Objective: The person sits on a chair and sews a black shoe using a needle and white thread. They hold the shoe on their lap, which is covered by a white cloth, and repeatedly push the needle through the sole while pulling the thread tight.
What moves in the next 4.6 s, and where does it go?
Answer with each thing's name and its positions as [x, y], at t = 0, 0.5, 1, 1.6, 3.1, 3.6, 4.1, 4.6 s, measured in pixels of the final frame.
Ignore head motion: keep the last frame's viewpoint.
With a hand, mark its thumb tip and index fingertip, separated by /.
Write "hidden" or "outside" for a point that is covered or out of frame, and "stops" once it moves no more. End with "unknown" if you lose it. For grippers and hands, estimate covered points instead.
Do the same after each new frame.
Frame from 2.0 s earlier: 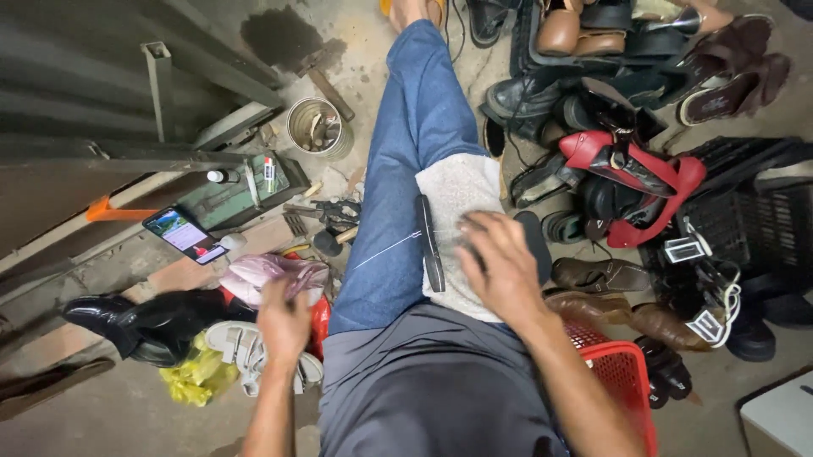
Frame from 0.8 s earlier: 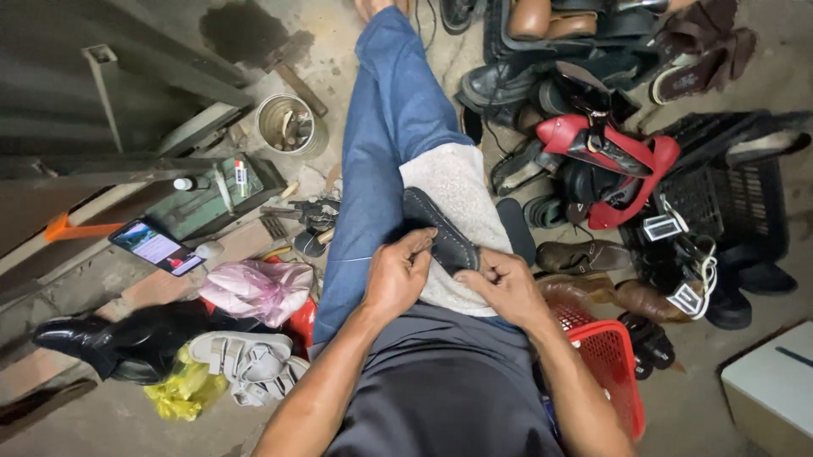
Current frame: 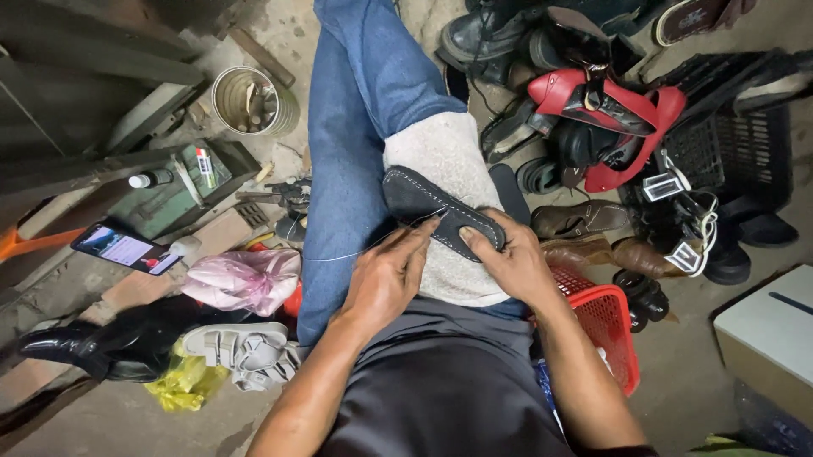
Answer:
black shoe: [442, 212] [430, 222] [395, 225] [395, 225] [395, 225] [395, 225] [395, 225] [389, 229]
sewing needle awl: [427, 223] [407, 233] [375, 229] [372, 225] [382, 229] [318, 253] [317, 249] [354, 237]
white thread: [334, 258] [388, 231] [443, 204] [422, 232] [411, 219] [359, 222] [362, 223] [372, 219]
left hand: [423, 244]/[439, 225] [393, 255]/[416, 238] [367, 244]/[387, 229] [359, 240]/[376, 228] [387, 233]/[386, 225] [345, 255]/[312, 276] [341, 241]/[338, 250] [369, 236]/[370, 233]
right hand: [463, 235]/[472, 243] [437, 254]/[451, 240] [472, 204]/[485, 201] [443, 235]/[430, 239] [429, 233]/[409, 198] [431, 229]/[417, 231] [440, 254]/[446, 268] [386, 262]/[398, 210]

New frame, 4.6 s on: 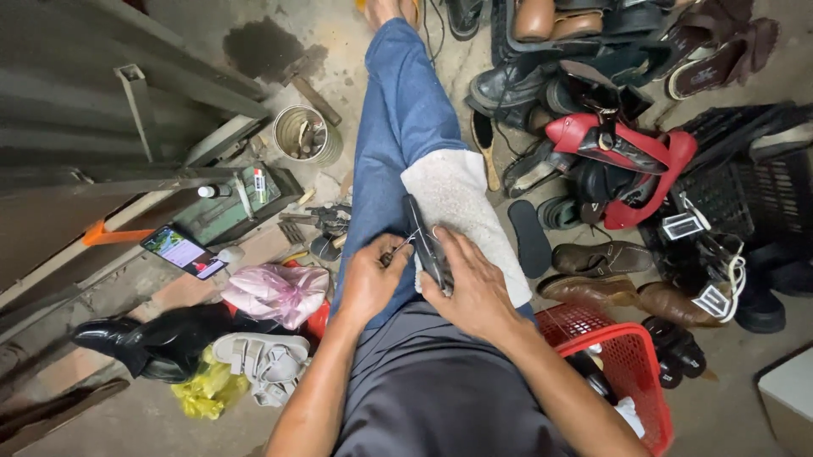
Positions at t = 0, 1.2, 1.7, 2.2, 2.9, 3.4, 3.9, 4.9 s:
black shoe: [428, 244] [440, 241] [427, 247] [427, 247] [427, 247] [452, 241] [461, 240] [454, 246]
sewing needle awl: [393, 253] [314, 312] [243, 433] [381, 274] [416, 272] [439, 265] [459, 252] [442, 258]
white thread: [409, 240] [383, 269] [375, 270] [399, 255] [360, 284] stops
left hand: [407, 252]/[407, 250] [336, 316]/[333, 314] [248, 435]/[246, 442] [402, 271]/[390, 240] [426, 270]/[438, 258] [447, 265]/[459, 252] [447, 279]/[456, 259] [422, 282]/[444, 264]
right hand: [423, 274]/[437, 228] [441, 265]/[454, 257] [462, 275]/[459, 251] [458, 253]/[452, 232] [489, 259]/[471, 270] [483, 245]/[495, 277] [494, 251]/[491, 262] [464, 279]/[475, 266]

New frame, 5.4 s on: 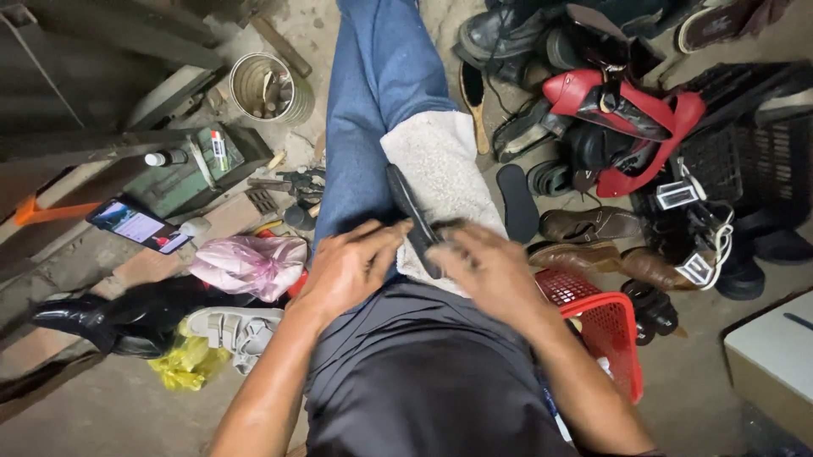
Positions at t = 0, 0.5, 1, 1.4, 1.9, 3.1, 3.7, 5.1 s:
black shoe: [414, 220] [395, 220] [395, 220] [395, 220] [395, 220] [394, 216] [393, 224] [411, 220]
sewing needle awl: [401, 228] [385, 224] [387, 228] [362, 235] [324, 239] [362, 248] [293, 289] [396, 246]
white thread: [368, 242] [409, 217] [411, 218] [404, 228] [352, 230] [369, 236] [343, 250] [336, 268]
left hand: [395, 242]/[411, 237] [373, 239]/[385, 225] [390, 235]/[390, 223] [380, 243]/[352, 230] [359, 249]/[327, 230] [366, 249]/[354, 274] [306, 287]/[309, 282] [397, 251]/[411, 228]
right hand: [435, 252]/[444, 245] [418, 223]/[414, 208] [426, 217]/[414, 206] [424, 230]/[413, 205] [421, 240]/[421, 251] [400, 272]/[424, 207] [464, 216]/[467, 204] [427, 268]/[464, 275]

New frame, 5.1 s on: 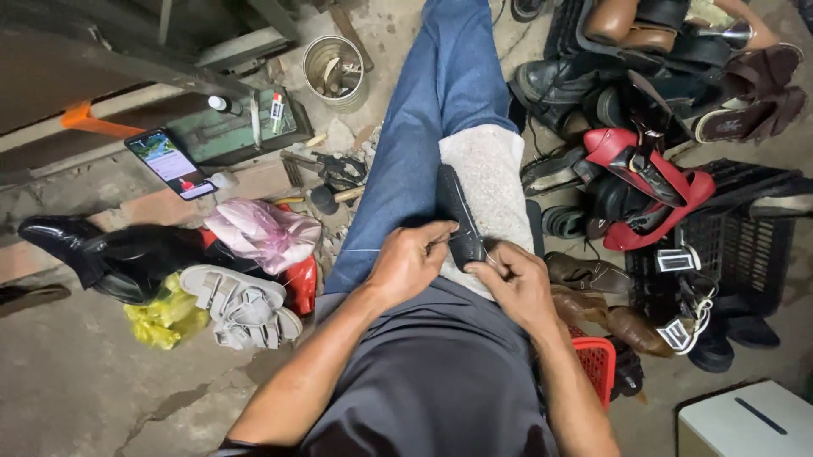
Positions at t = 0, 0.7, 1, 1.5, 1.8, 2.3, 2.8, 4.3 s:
black shoe: [460, 218] [492, 217] [490, 219] [478, 223] [460, 223] [441, 219] stops
sewing needle awl: [440, 240] [496, 229] [499, 228] [479, 235] [457, 234] [442, 223] [443, 220] [365, 237]
white thread: [467, 216] [467, 216] [467, 216] hidden hidden hidden [474, 222] [409, 229]
left hand: [440, 245]/[458, 227] [480, 257]/[489, 235] [482, 252]/[495, 239] [452, 253]/[479, 242] [447, 245]/[468, 239] [430, 230]/[447, 227] [431, 232]/[444, 229] [386, 239]/[376, 256]
right hand: [467, 267]/[500, 283] [516, 246]/[514, 259] [515, 249]/[515, 262] [491, 257]/[500, 259] [467, 257]/[484, 243] [486, 222]/[487, 201] [494, 230]/[483, 217] [512, 265]/[507, 277]

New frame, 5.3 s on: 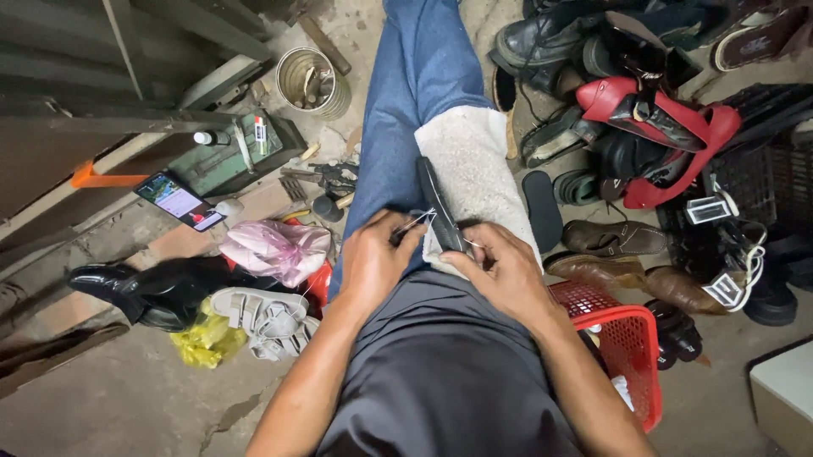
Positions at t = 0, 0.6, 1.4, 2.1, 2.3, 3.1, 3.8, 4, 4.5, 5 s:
black shoe: [440, 207] [438, 209] [431, 213] [453, 208] [462, 209] [476, 201] [451, 209] [441, 209] stops
sewing needle awl: [405, 228] [259, 290] [360, 243] [441, 239] [452, 238] [479, 214] [441, 227] [432, 222] [419, 220] [419, 219]
white thread: [422, 217] [373, 241] [405, 226] [367, 252] [367, 252] [367, 252] [444, 227] [467, 220] [448, 226] [447, 216]
left hand: [422, 230]/[412, 229] [269, 296]/[259, 304] [376, 246]/[372, 222] [444, 249]/[457, 229] [452, 245]/[466, 225] [464, 244]/[474, 223] [435, 236]/[457, 230] [425, 234]/[443, 223] [414, 225]/[419, 221] [420, 224]/[421, 221]
right hand: [447, 260]/[463, 248] [443, 267]/[463, 236] [449, 234]/[453, 240] [472, 262]/[497, 261] [484, 256]/[512, 272] [504, 231]/[511, 242] [458, 250]/[473, 240] [503, 230]/[498, 241] [470, 242]/[460, 235] [497, 235]/[484, 231]

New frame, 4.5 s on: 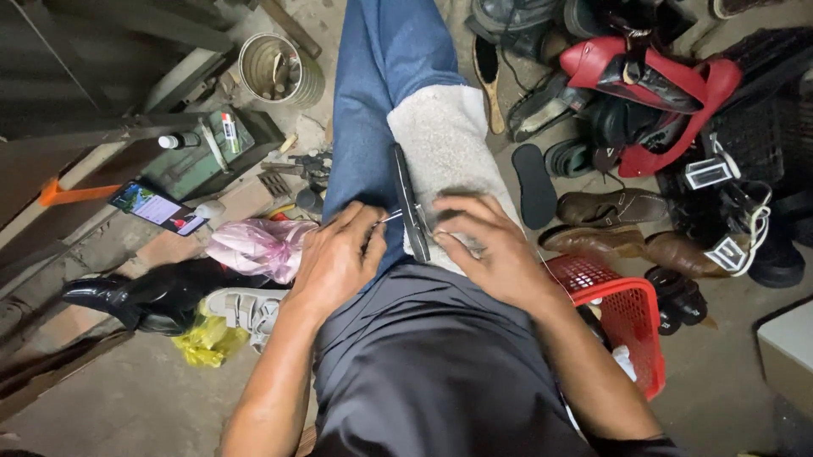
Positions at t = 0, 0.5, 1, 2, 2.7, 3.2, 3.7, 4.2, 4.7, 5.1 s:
sewing needle awl: [387, 218] [386, 217] [385, 220] [307, 264] [382, 229] [387, 244] [354, 263] [338, 255] [322, 248] [393, 237]
white thread: [422, 218] [420, 207] [421, 216] [359, 235] [373, 209] [374, 213] [390, 224] [359, 238] [378, 227] [444, 213]
left hand: [382, 224]/[388, 219] [387, 223]/[389, 218] [384, 227]/[385, 224] [334, 264]/[300, 283] [397, 226]/[400, 217] [394, 238]/[379, 271] [376, 267]/[371, 263] [228, 363]/[222, 369] [337, 242]/[335, 224] [395, 249]/[405, 228]
right hand: [440, 236]/[430, 230] [469, 226]/[456, 221] [432, 225]/[428, 222] [432, 223]/[426, 227] [410, 266]/[419, 205] [420, 256]/[437, 235] [423, 262]/[439, 227] [491, 192]/[506, 174] [434, 227]/[454, 246] [438, 252]/[438, 202]

